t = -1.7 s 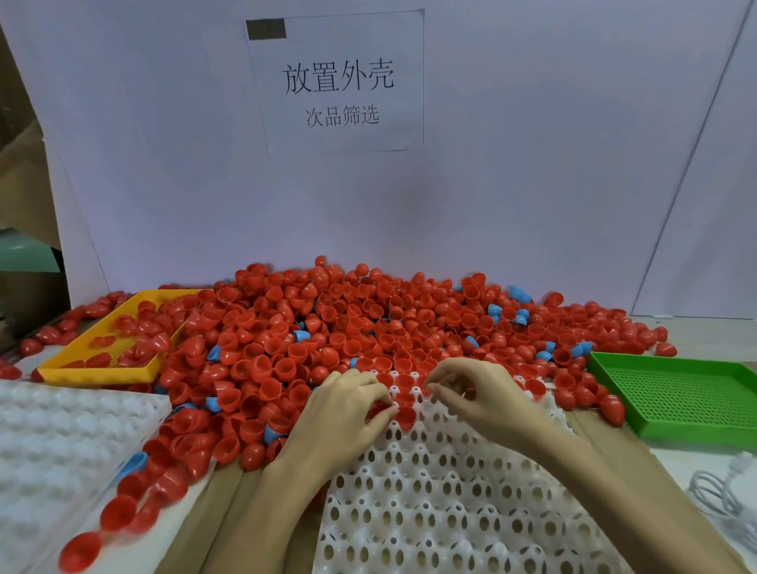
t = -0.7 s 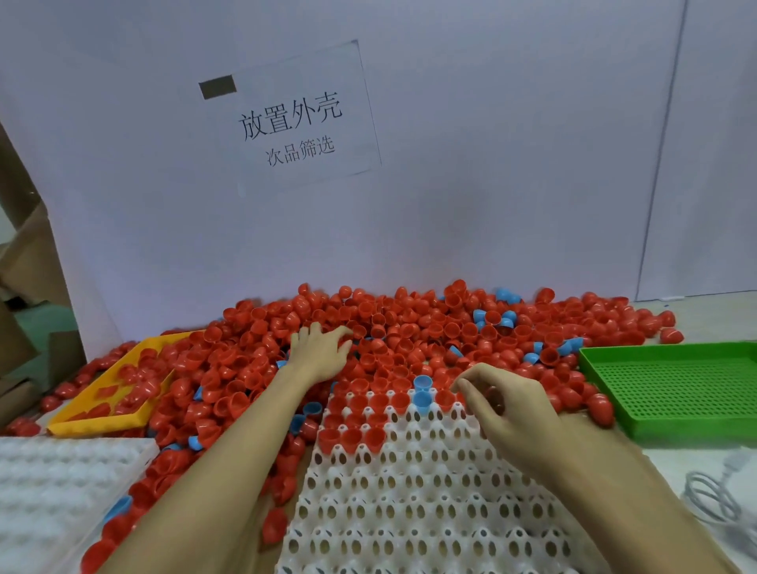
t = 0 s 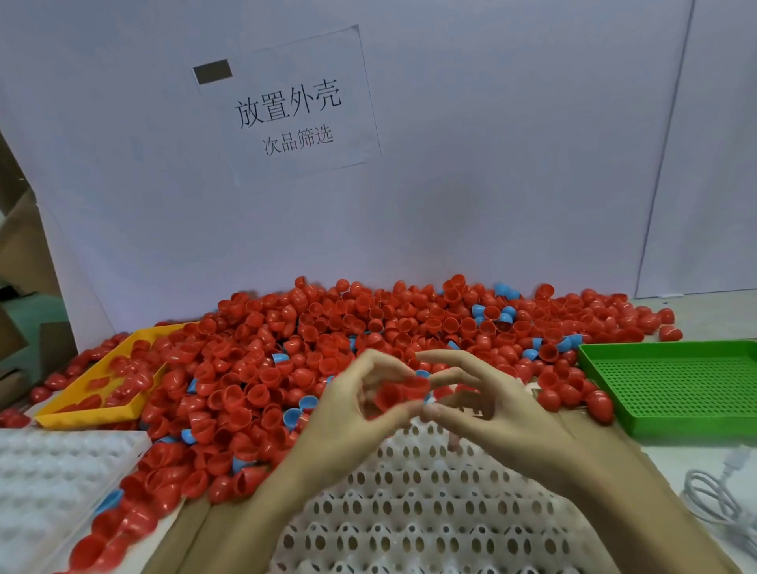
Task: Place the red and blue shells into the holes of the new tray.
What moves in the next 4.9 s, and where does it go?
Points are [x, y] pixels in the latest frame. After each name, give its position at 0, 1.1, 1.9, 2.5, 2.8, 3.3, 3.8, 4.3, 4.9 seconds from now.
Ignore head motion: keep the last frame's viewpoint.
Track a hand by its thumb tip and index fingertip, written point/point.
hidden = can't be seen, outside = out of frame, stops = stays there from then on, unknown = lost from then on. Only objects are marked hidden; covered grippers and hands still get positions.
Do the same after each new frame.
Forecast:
red hinged plastic shell: [400, 393] [412, 411] [417, 407] [425, 421] [422, 424] [396, 426] stops
left hand: [420, 395]/[408, 367] [393, 395]/[394, 417] [407, 406]/[414, 397] [338, 370]/[356, 391] [320, 396]/[316, 394] [343, 404]/[344, 399] [357, 416]/[356, 413] [339, 359]/[343, 355] [338, 366]/[328, 343]
right hand: [430, 406]/[422, 366] [433, 385]/[434, 425] [431, 396]/[422, 401] [441, 424]/[424, 418] [433, 426]/[419, 421] [391, 413]/[387, 408] [448, 393]/[435, 398] [465, 385]/[450, 386] [463, 388]/[447, 389]

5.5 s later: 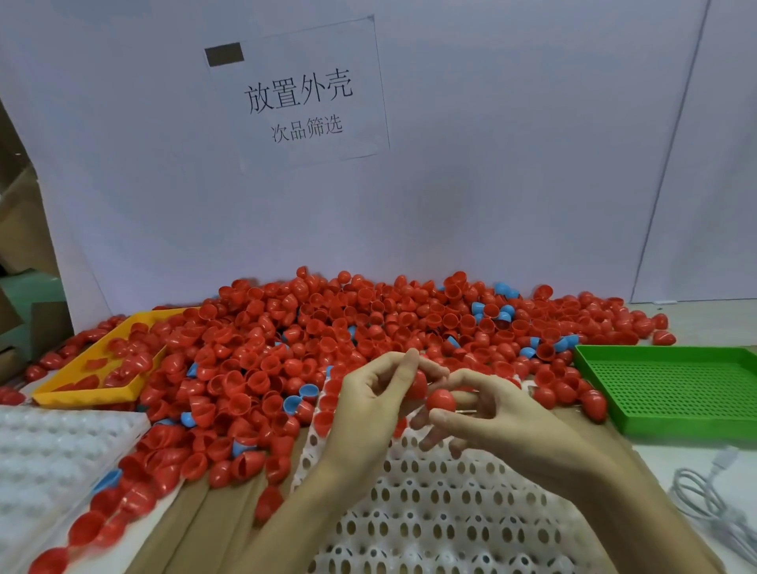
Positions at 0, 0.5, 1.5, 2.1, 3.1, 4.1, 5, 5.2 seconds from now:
red hinged plastic shell: [428, 393] [427, 393] [415, 401] [427, 411] [414, 418] stops
red hinged plastic shell: hidden hidden hidden hidden hidden [367, 353] [421, 390] [419, 388]
left hand: [414, 352]/[437, 369] [419, 399]/[427, 375] [437, 430]/[415, 398] [348, 383]/[336, 369] [313, 368]/[319, 356] [377, 347]/[369, 334] [416, 404]/[402, 361] [416, 400]/[397, 357]
right hand: [428, 409]/[422, 393] [445, 364]/[430, 413] [424, 409]/[431, 394] [436, 411]/[436, 404] [430, 404]/[421, 405] [436, 391]/[429, 370] [426, 410]/[424, 382] [425, 404]/[423, 369]

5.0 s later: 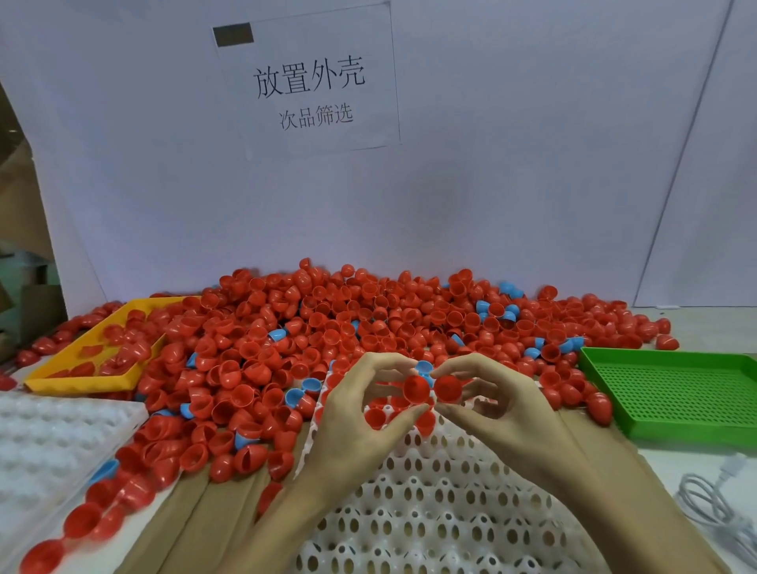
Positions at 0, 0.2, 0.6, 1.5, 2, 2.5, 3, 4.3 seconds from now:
red hinged plastic shell: [432, 388] [430, 385] [430, 392] [458, 393] [451, 416] stops
red hinged plastic shell: hidden hidden hidden hidden hidden hidden [290, 352] [430, 415]
left hand: [427, 402]/[414, 358] [428, 398]/[409, 354] [434, 406]/[419, 358] [418, 390]/[408, 358] [416, 414]/[420, 416] [286, 381]/[274, 354] [301, 362]/[296, 339] [417, 412]/[413, 391]
right hand: [437, 408]/[436, 380] [437, 402]/[435, 367] [434, 411]/[436, 373] [464, 393]/[459, 385] [453, 410]/[448, 404] [462, 399]/[453, 401] [463, 398]/[452, 400] [453, 396]/[451, 399]

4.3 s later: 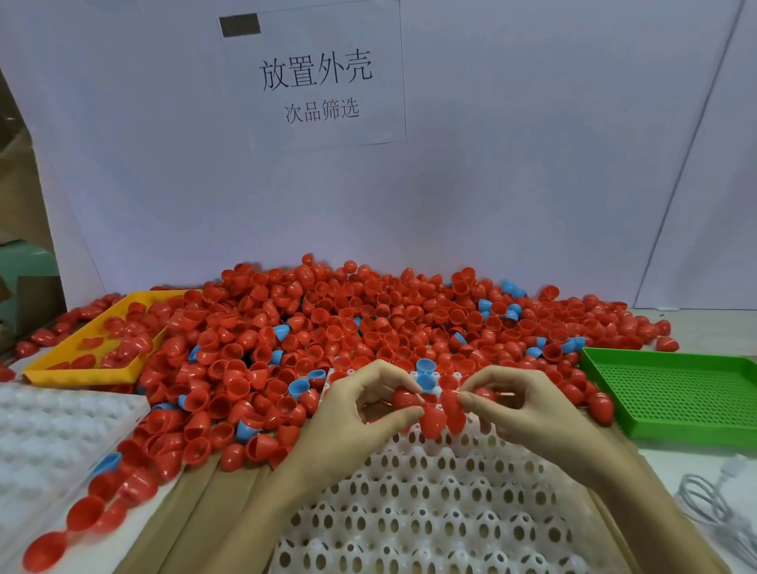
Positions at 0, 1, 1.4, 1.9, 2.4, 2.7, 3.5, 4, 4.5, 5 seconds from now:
red hinged plastic shell: [435, 413] [424, 404] [428, 396] [429, 390] [433, 411] [481, 394] [479, 412] stops
red hinged plastic shell: hidden hidden hidden hidden hidden hidden hidden hidden [449, 344] [448, 419]
left hand: [423, 409]/[419, 388] [426, 410]/[422, 390] [425, 408]/[410, 351] [422, 398]/[408, 352] [430, 408]/[412, 366] [426, 407]/[425, 393] [424, 381]/[426, 386] [452, 328]/[443, 325] [463, 335]/[468, 328] [461, 456]/[454, 450]
right hand: [458, 394]/[456, 397] [440, 410]/[430, 386] [444, 411]/[435, 373] [447, 413]/[436, 380] [446, 421]/[430, 402] [483, 392]/[479, 381] [482, 395]/[470, 394] [488, 382]/[474, 383] [496, 374]/[482, 370] [459, 393]/[446, 382]

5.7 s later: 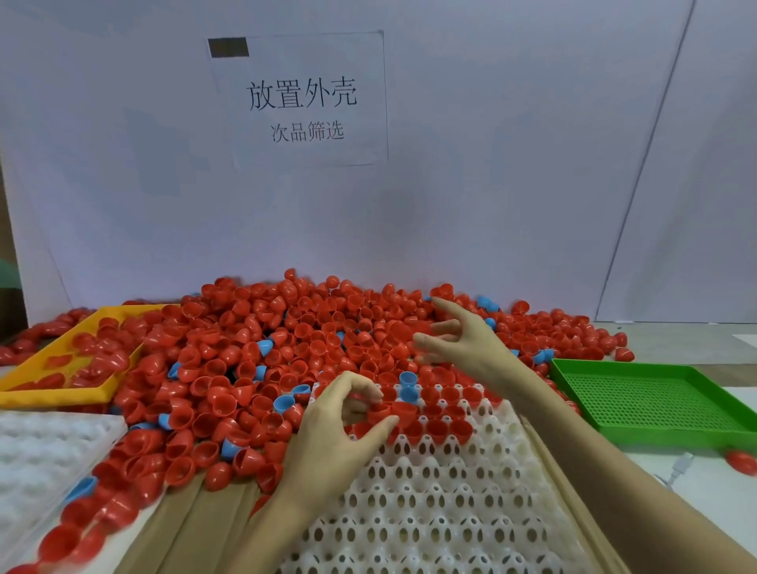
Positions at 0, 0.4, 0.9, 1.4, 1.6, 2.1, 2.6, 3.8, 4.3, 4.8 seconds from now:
red hinged plastic shell: [392, 414] [392, 410] [414, 419] [416, 417] [421, 428] [482, 409] [484, 422] stops
red hinged plastic shell: hidden hidden hidden hidden hidden hidden hidden [422, 347] [434, 416] [427, 421]
left hand: [397, 418]/[381, 399] [396, 415]/[383, 395] [412, 432]/[410, 391] [411, 424]/[394, 366] [416, 432]/[404, 374] [416, 456]/[418, 452] [418, 459]/[419, 458] [422, 354]/[423, 349] [439, 429]/[430, 413] [426, 432]/[424, 377]
right hand: [415, 336]/[424, 300] [434, 386]/[422, 377] [428, 438]/[421, 404] [432, 421]/[421, 389] [430, 433]/[415, 415] [486, 406]/[476, 397] [479, 415]/[471, 410] [488, 390]/[476, 386] [444, 417]/[435, 394] [450, 422]/[432, 403]

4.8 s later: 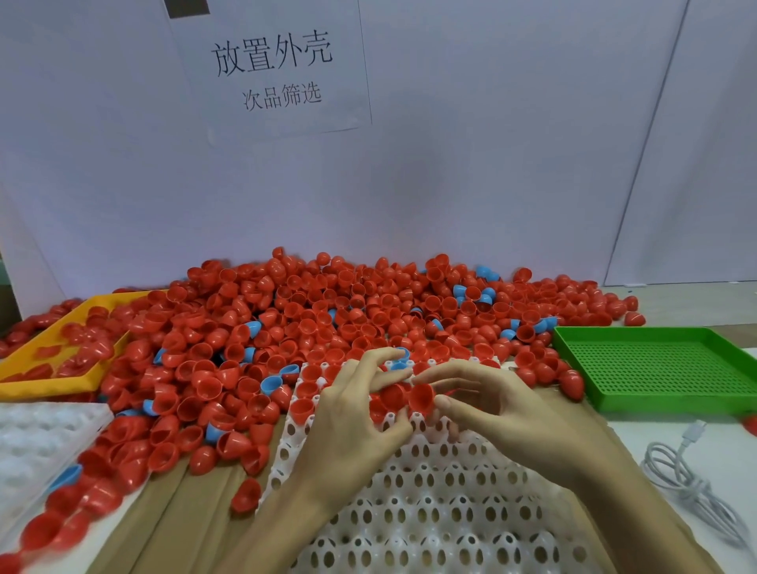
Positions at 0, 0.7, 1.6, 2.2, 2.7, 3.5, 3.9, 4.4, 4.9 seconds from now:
red hinged plastic shell: [408, 398] [419, 397] [500, 392] [502, 399] [502, 399] hidden hidden hidden hidden
clump of red plastic shells: hidden hidden hidden hidden hidden [374, 322] [411, 391] [408, 387] [422, 413]
left hand: [413, 409]/[407, 352] [416, 402]/[402, 354] [428, 440]/[428, 442] [428, 433]/[429, 427] [361, 318]/[367, 312] [376, 327]/[379, 299] [421, 403]/[421, 371] [408, 395]/[404, 359] [423, 421]/[416, 388]
right hand: [435, 398]/[417, 379] [430, 409]/[423, 373] [503, 381]/[490, 379] [496, 368]/[486, 373] [484, 360]/[473, 374] [470, 363]/[459, 361] [429, 402]/[424, 379] [431, 394]/[417, 378] [430, 391]/[409, 384]

